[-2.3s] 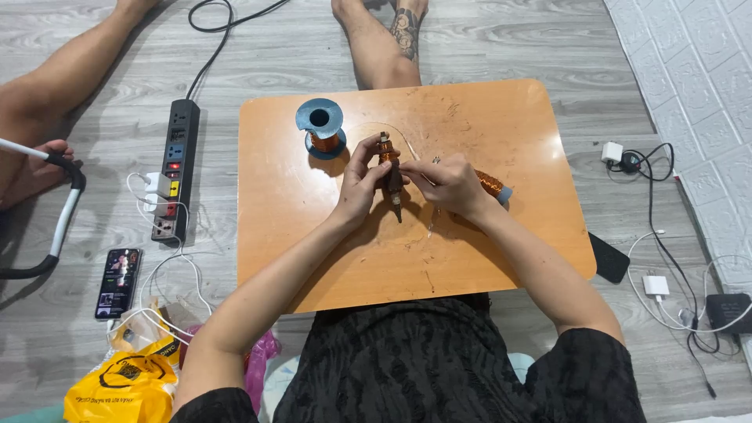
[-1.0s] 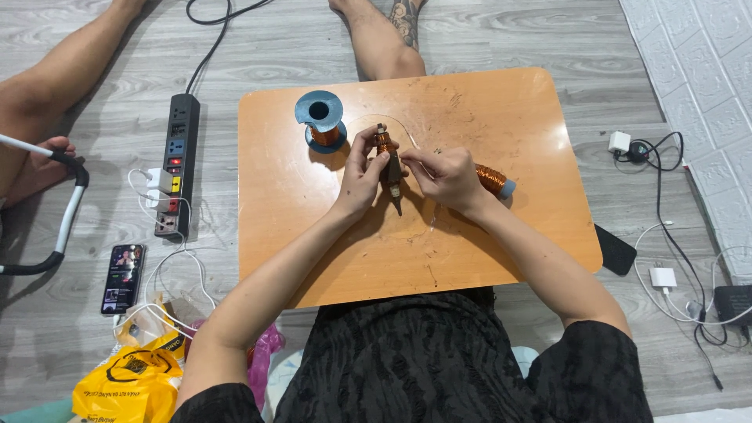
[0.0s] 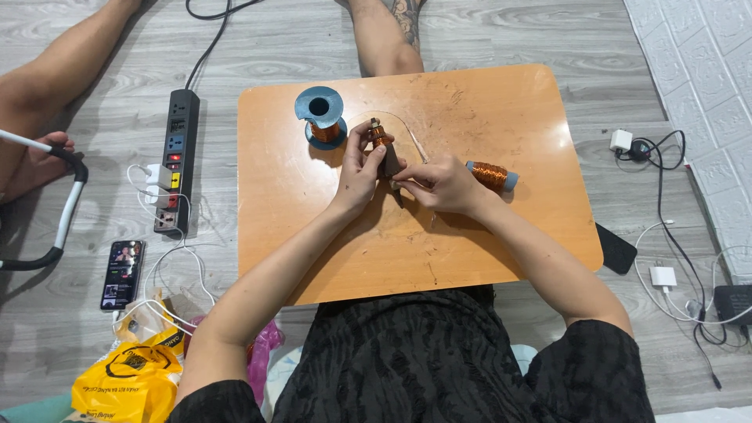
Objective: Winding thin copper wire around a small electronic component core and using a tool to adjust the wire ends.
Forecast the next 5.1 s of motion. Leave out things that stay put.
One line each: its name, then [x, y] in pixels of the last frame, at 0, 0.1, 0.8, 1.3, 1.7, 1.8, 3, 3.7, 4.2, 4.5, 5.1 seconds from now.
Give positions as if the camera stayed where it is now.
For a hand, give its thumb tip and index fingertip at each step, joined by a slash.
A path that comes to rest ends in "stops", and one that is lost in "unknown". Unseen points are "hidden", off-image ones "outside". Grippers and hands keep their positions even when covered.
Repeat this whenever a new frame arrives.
left hand: [378, 146]/[374, 119] [377, 146]/[373, 120] [376, 143]/[372, 118] [378, 142]/[377, 116] [372, 134]/[378, 111] [372, 134]/[379, 110] [395, 169]/[374, 105] [395, 170]/[375, 106] [398, 173]/[391, 119] [394, 168]/[386, 123] [392, 166]/[390, 123]
right hand: [402, 181]/[398, 181] [404, 182]/[399, 182] [411, 176]/[402, 178] [415, 167]/[406, 167] [415, 168]/[405, 168] [416, 167]/[406, 168] [419, 166]/[411, 166] [418, 158]/[413, 159] [416, 161]/[409, 162] [417, 159]/[411, 159] [411, 162]/[411, 158]

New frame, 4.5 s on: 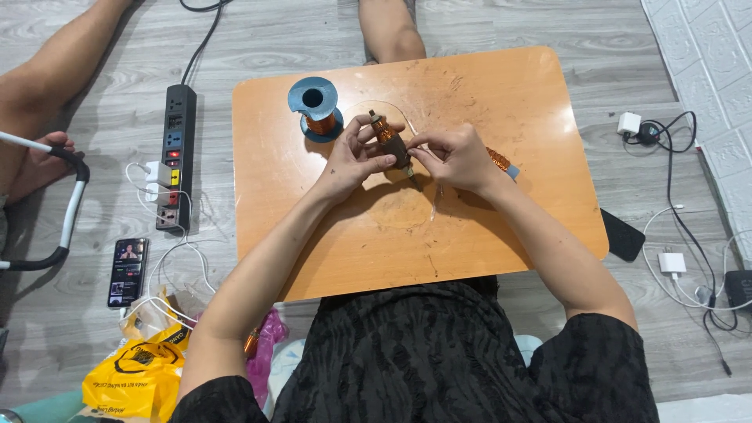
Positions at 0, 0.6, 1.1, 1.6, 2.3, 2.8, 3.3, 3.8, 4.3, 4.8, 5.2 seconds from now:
small motor armature core with copper windings: [392, 148] [394, 149] [394, 150] [390, 144] [395, 148] [400, 153] [399, 156] [398, 154] [401, 155] [404, 160] [407, 164]
slim copper wire bobbin with gray-blue core: [499, 162] [499, 162] [499, 162] [499, 162] [499, 162] [499, 162] [499, 162] [499, 162] [499, 162] [510, 142] [503, 138]
left hand: [393, 159]/[383, 113] [391, 158]/[388, 113] [394, 168]/[390, 114] [394, 159]/[383, 108] [397, 166]/[387, 108] [400, 172]/[395, 115] [397, 171]/[400, 119] [398, 172]/[400, 118] [398, 172]/[406, 126] [400, 178]/[403, 123] [402, 182]/[406, 124]
right hand: [416, 150]/[409, 150] [409, 153]/[409, 149] [410, 154]/[410, 153] [413, 167]/[416, 170] [415, 145]/[415, 146] [415, 135]/[412, 138] [413, 138]/[413, 135] [415, 136]/[412, 133] [417, 127]/[414, 127] [424, 115]/[453, 139] [428, 116]/[446, 150]

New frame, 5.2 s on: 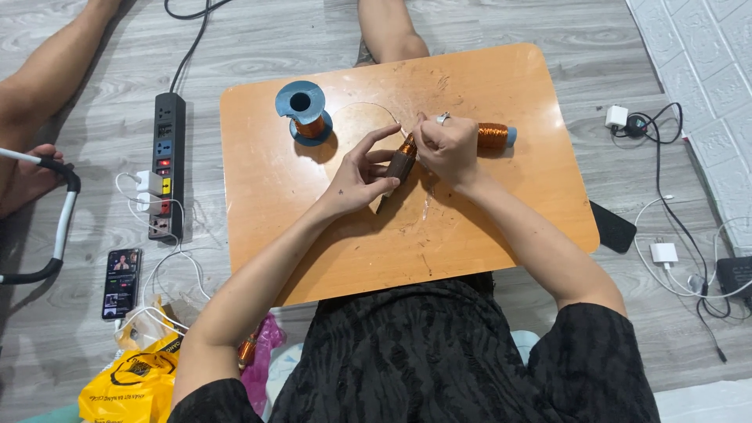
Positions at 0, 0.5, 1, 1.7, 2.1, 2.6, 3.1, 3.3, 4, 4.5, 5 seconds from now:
slim copper wire bobbin with gray-blue core: [491, 136] [490, 146] [488, 142] [488, 142] [487, 136] [483, 134] [479, 142] [472, 139] stops
left hand: [395, 183]/[397, 124] [393, 176]/[387, 121] [390, 175]/[384, 121] [396, 165]/[396, 130] [396, 166]/[393, 135] [387, 159]/[392, 135] [390, 159]/[394, 134] [392, 161]/[395, 134] [393, 160]/[397, 130] [391, 162]/[398, 135] [396, 169]/[400, 141]
right hand: [418, 116]/[438, 149] [424, 115]/[437, 150] [422, 123]/[434, 157] [413, 135]/[427, 165] [415, 134]/[429, 165] [412, 136]/[426, 166] [413, 141]/[424, 170] [411, 141]/[423, 171] [415, 139]/[432, 170] [411, 143]/[426, 169] [403, 151]/[422, 175]

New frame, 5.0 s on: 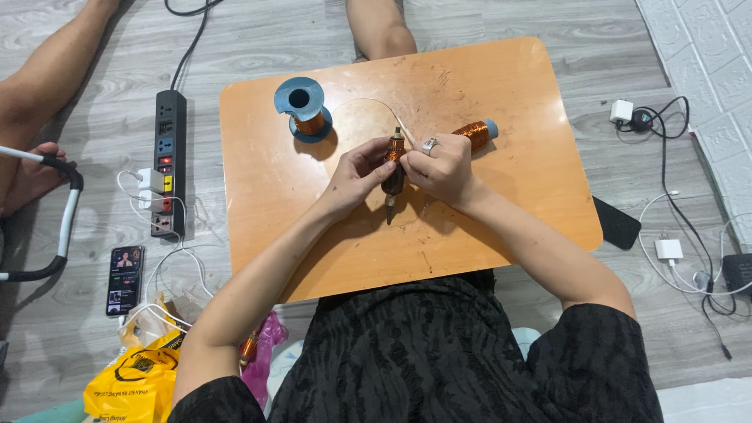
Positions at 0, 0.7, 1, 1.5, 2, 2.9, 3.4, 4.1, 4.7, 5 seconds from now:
small motor armature core with copper windings: [394, 172] [391, 173] [385, 166] [373, 158] stops
left hand: [397, 166]/[402, 138] [390, 162]/[383, 121] [382, 154]/[374, 115] [365, 143]/[350, 111] [365, 143]/[349, 110] [366, 140]/[366, 118] [360, 141]/[367, 130] [361, 142]/[362, 107] [359, 144]/[363, 106] [370, 164]/[355, 100]
right hand: [404, 148]/[423, 172] [405, 146]/[426, 168] [398, 149]/[420, 164] [394, 159]/[385, 159] [392, 167]/[383, 169] [399, 169]/[380, 168] [396, 165]/[383, 166] [392, 165]/[390, 164] stops

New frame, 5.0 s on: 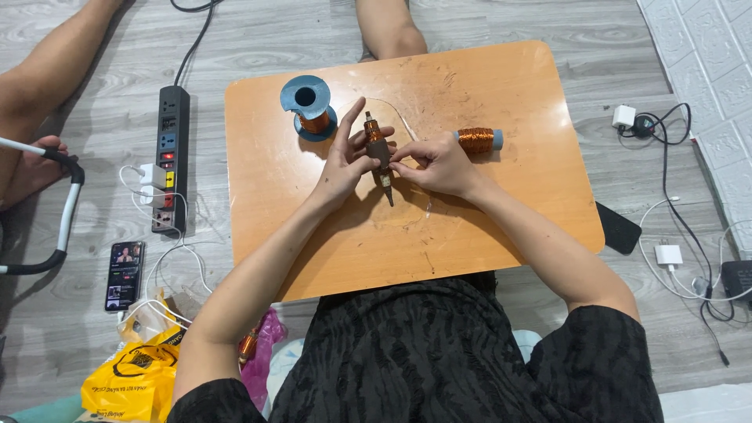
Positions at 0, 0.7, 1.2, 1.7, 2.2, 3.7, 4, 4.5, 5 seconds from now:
left hand: [373, 163]/[360, 98] [388, 172]/[376, 112] [387, 179]/[392, 131] [375, 167]/[383, 119] [377, 180]/[389, 130] [388, 183]/[391, 121] stops
right hand: [396, 166]/[395, 164] [398, 166]/[395, 165] [394, 175]/[396, 175] [395, 170]/[395, 170] [392, 170]/[394, 169] [398, 142]/[397, 141] [400, 140]/[399, 138] [404, 136]/[402, 135] [406, 139]/[404, 136]

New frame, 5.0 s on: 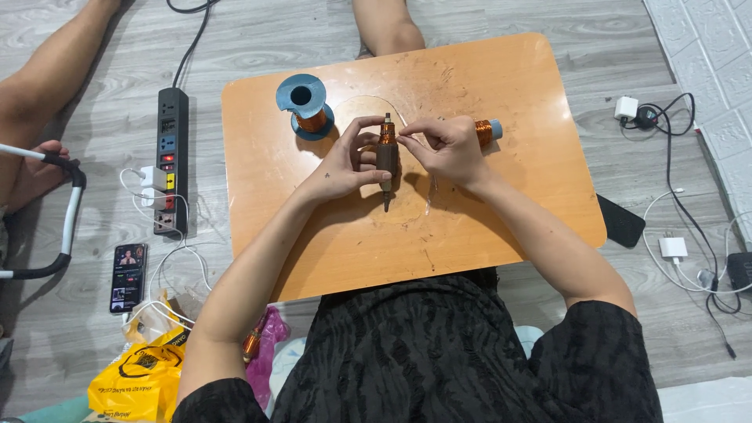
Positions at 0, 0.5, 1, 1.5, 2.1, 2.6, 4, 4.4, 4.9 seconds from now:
left hand: [389, 178]/[384, 116] [390, 177]/[380, 114] [389, 172]/[377, 112] [387, 170]/[376, 113] [385, 168]/[373, 117] [384, 172]/[375, 117] [392, 174]/[389, 115] [388, 170]/[393, 120] [379, 172]/[396, 129]
right hand: [403, 136]/[402, 133] [394, 156]/[392, 152] [401, 169]/[402, 170] [401, 179]/[402, 179] [401, 181]/[402, 180] [402, 181]/[402, 179] [413, 181]/[412, 178] [410, 181]/[415, 182] [410, 174]/[418, 176]

